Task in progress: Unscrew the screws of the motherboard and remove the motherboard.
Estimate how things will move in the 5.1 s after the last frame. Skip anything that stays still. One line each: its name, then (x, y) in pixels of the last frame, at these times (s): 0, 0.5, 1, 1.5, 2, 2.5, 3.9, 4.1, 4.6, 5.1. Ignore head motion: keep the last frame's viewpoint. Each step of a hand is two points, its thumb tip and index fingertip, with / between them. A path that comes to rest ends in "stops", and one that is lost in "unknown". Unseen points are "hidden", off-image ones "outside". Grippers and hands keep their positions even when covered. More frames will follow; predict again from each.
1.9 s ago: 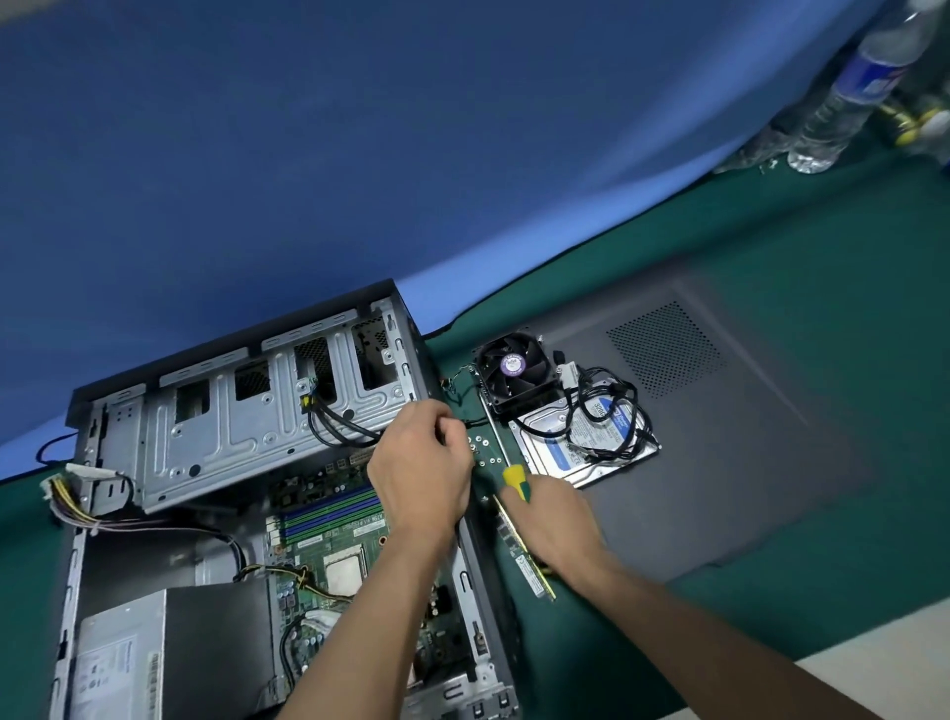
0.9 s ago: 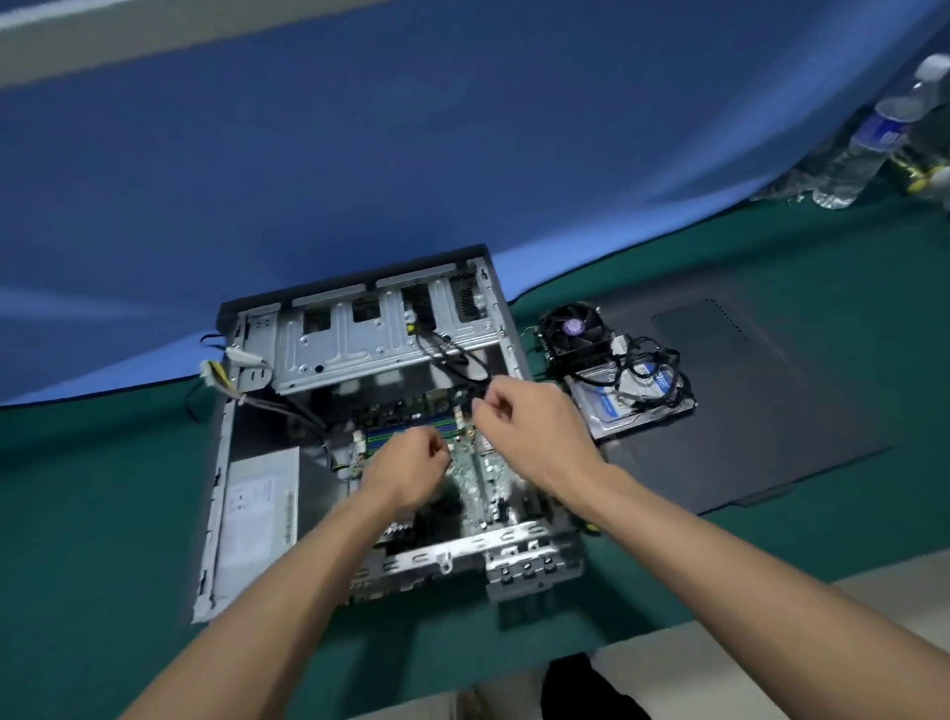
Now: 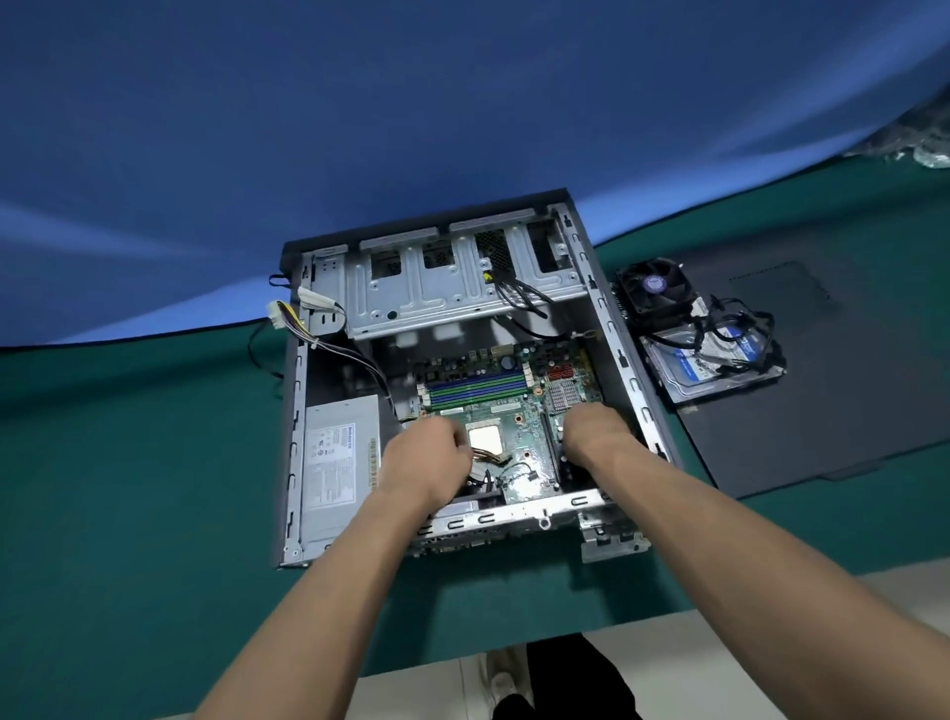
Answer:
green motherboard: (508, 425) (510, 426) (510, 432) (501, 422) (496, 413) (502, 401) (497, 381) (500, 382) (485, 367) (478, 377)
left hand: (456, 440)/(466, 451) (474, 433)/(457, 419) (443, 399)/(410, 379) (426, 375)/(409, 389) (459, 420)/(442, 408) (503, 454)/(484, 466) (475, 429)/(462, 434) (476, 453)/(468, 459) (450, 425)/(424, 440) (394, 349)/(381, 389)
right hand: (583, 439)/(580, 443) (589, 430)/(585, 441) (572, 422)/(568, 422) (569, 405)/(566, 391) (510, 420)/(510, 391) (514, 455)/(504, 455) (486, 433)/(481, 401) (477, 436)/(480, 409) (466, 382)/(479, 371) (477, 356)/(499, 388)

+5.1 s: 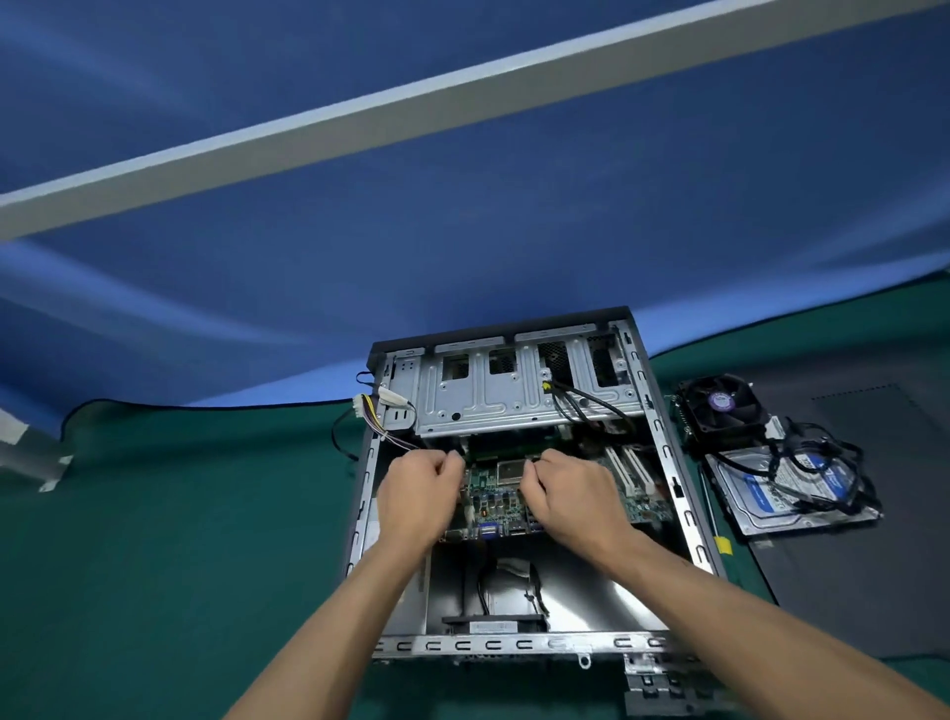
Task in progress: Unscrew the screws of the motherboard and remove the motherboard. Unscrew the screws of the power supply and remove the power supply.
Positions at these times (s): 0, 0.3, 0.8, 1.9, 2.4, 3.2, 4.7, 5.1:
green motherboard: (527, 490) (525, 495) (538, 502) (516, 469) (674, 482) outside outside outside
left hand: (452, 453)/(436, 495) (438, 453)/(433, 482) (432, 480)/(416, 521) (392, 478)/(412, 535) (571, 482)/(547, 481) outside (767, 522)/(750, 530) (750, 521)/(743, 526)
right hand: (528, 468)/(547, 502) (521, 457)/(541, 497) (560, 462)/(568, 520) (513, 387)/(556, 431) (882, 419)/outside outside (943, 538)/(921, 481) (754, 546)/(754, 545)

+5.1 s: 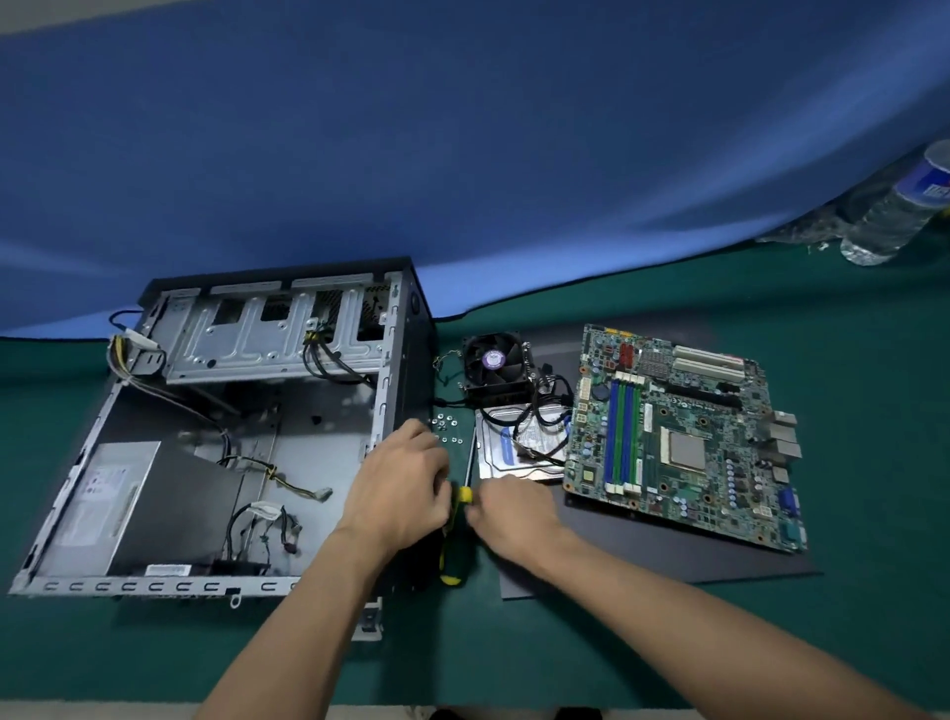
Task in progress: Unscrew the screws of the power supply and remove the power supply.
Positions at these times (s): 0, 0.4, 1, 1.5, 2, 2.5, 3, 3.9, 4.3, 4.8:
green and yellow screwdriver: (463, 494) (445, 491) outside hidden outside outside outside outside outside outside
left hand: (439, 478)/(440, 482) (419, 466)/(442, 463) (381, 462)/(396, 462) (137, 560)/(155, 550) (41, 667)/(84, 638) (16, 640)/(37, 622) (18, 631)/(34, 619) (40, 614)/(38, 624) (30, 613)/(61, 610) (25, 624)/(50, 626)
right hand: (471, 498)/(483, 496) (466, 510)/(469, 520) (408, 518)/(427, 528) (123, 692)/(157, 715) outside outside outside outside outside outside

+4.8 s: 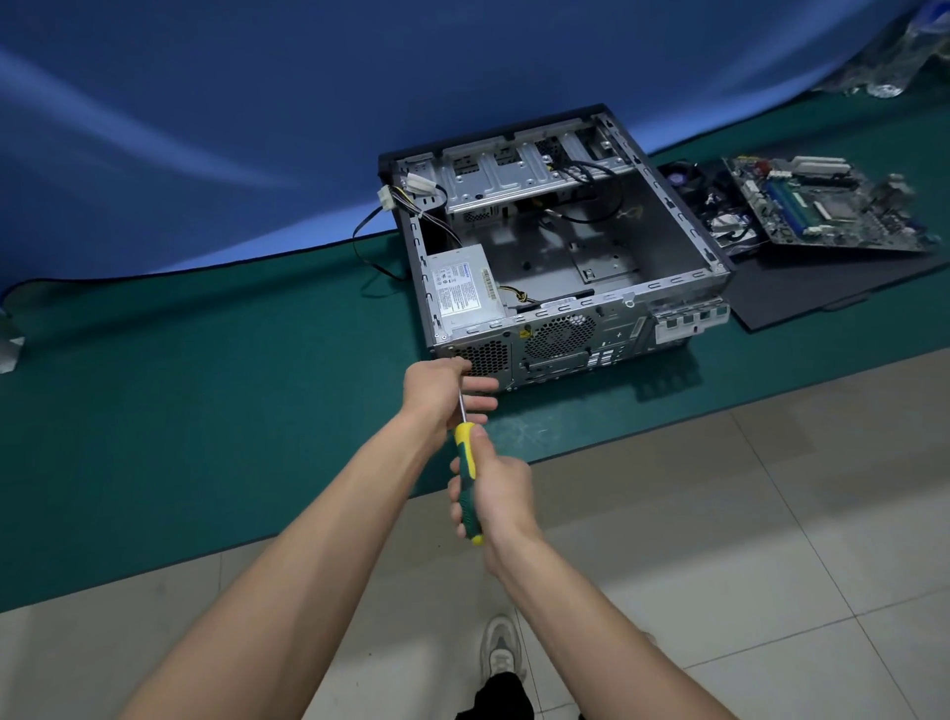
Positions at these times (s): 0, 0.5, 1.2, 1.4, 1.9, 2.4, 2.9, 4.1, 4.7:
green and yellow screwdriver: (465, 434) (462, 430) (465, 433) (471, 432) (470, 435) (469, 434) (508, 429) (784, 192) (713, 222)
small silver screw: (454, 353) (455, 354) (453, 353) (455, 353) (451, 354) (452, 351) (458, 358) (726, 207) hidden
left hand: (463, 361)/(473, 367) (457, 361)/(481, 381) (458, 361)/(477, 374) (473, 364)/(474, 377) (464, 368)/(476, 371) (459, 359)/(474, 362) (459, 354)/(469, 356) (735, 191)/(729, 208) (672, 198)/(688, 201)
right hand: (470, 429)/(450, 470) (445, 438)/(449, 462) (459, 432)/(445, 464) (444, 433)/(469, 457) (460, 419)/(444, 454) (459, 429)/(453, 453) (485, 437)/(514, 452) (742, 203)/(749, 202) (693, 230)/(706, 235)

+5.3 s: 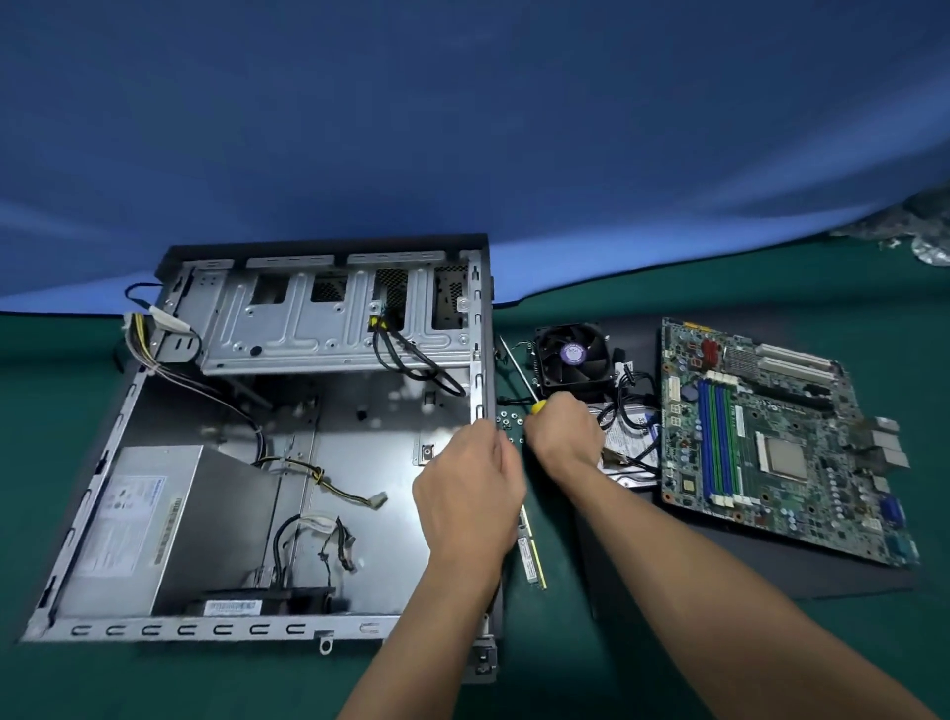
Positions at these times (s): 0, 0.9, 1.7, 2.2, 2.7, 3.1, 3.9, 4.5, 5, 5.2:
green and yellow screwdriver: (539, 407) (591, 492) outside outside outside outside outside outside outside outside
small silver screw: hidden hidden hidden (126, 654) (126, 656) (130, 653) (133, 648) (121, 665) (126, 663) (117, 672)
left hand: (494, 435)/(485, 468) (501, 436)/(491, 486) (162, 651)/(195, 653) (129, 675)/(145, 657) (138, 677)/(157, 655) (139, 671)/(153, 656) (152, 692)/outside (140, 677)/outside (130, 682)/outside (140, 687)/outside
right hand: (537, 417)/(542, 424) (558, 495)/(552, 508) outside outside outside outside outside outside outside outside

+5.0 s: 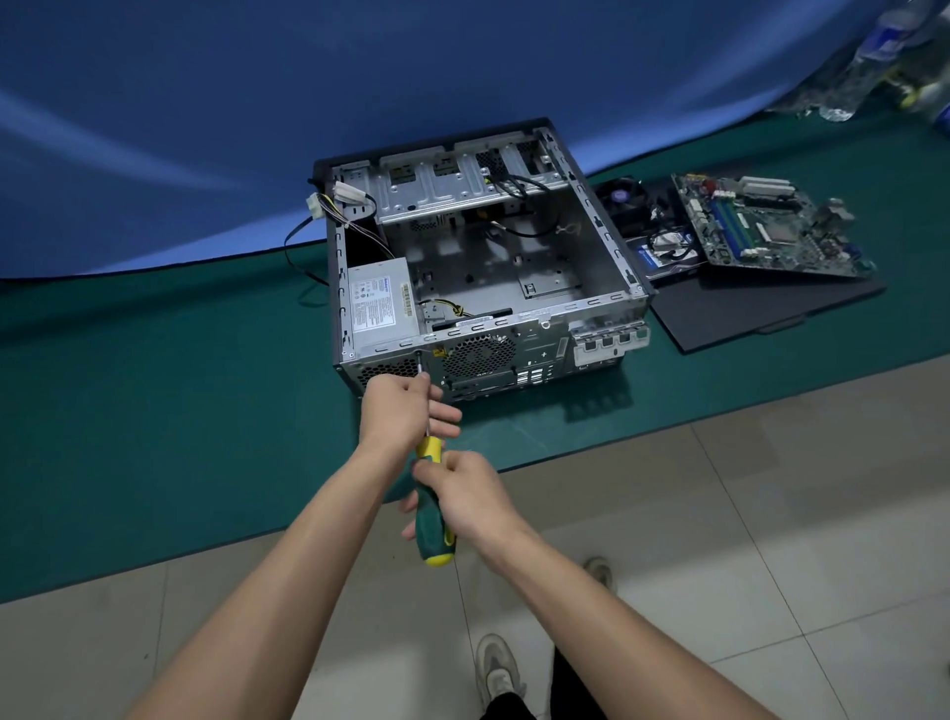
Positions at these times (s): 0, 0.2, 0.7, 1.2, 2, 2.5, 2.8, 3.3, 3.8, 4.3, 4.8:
green and yellow screwdriver: (430, 448) (428, 445) (423, 448) (428, 453) (429, 447) (440, 445) (447, 446) (515, 419) (677, 252) (733, 244) (630, 240)
small silver screw: (420, 359) (419, 360) (418, 358) (418, 358) (418, 361) (421, 366) (422, 360) (508, 319) (610, 271) hidden hidden
left hand: (423, 374)/(441, 399) (429, 379)/(434, 399) (425, 379)/(438, 393) (429, 379)/(450, 403) (429, 376)/(434, 385) (425, 373)/(440, 380) (422, 357)/(426, 357) (423, 337)/(433, 339) (627, 261)/(629, 258) (624, 206)/(628, 230) (632, 219)/(632, 231)
right hand: (414, 464)/(410, 483) (397, 466)/(417, 483) (394, 475)/(406, 484) (403, 484)/(415, 490) (399, 484)/(412, 486) (414, 485)/(426, 478) (425, 469)/(435, 475) (501, 441)/(500, 436) (627, 255)/(627, 263) (694, 242)/(699, 252) (612, 243)/(622, 252)

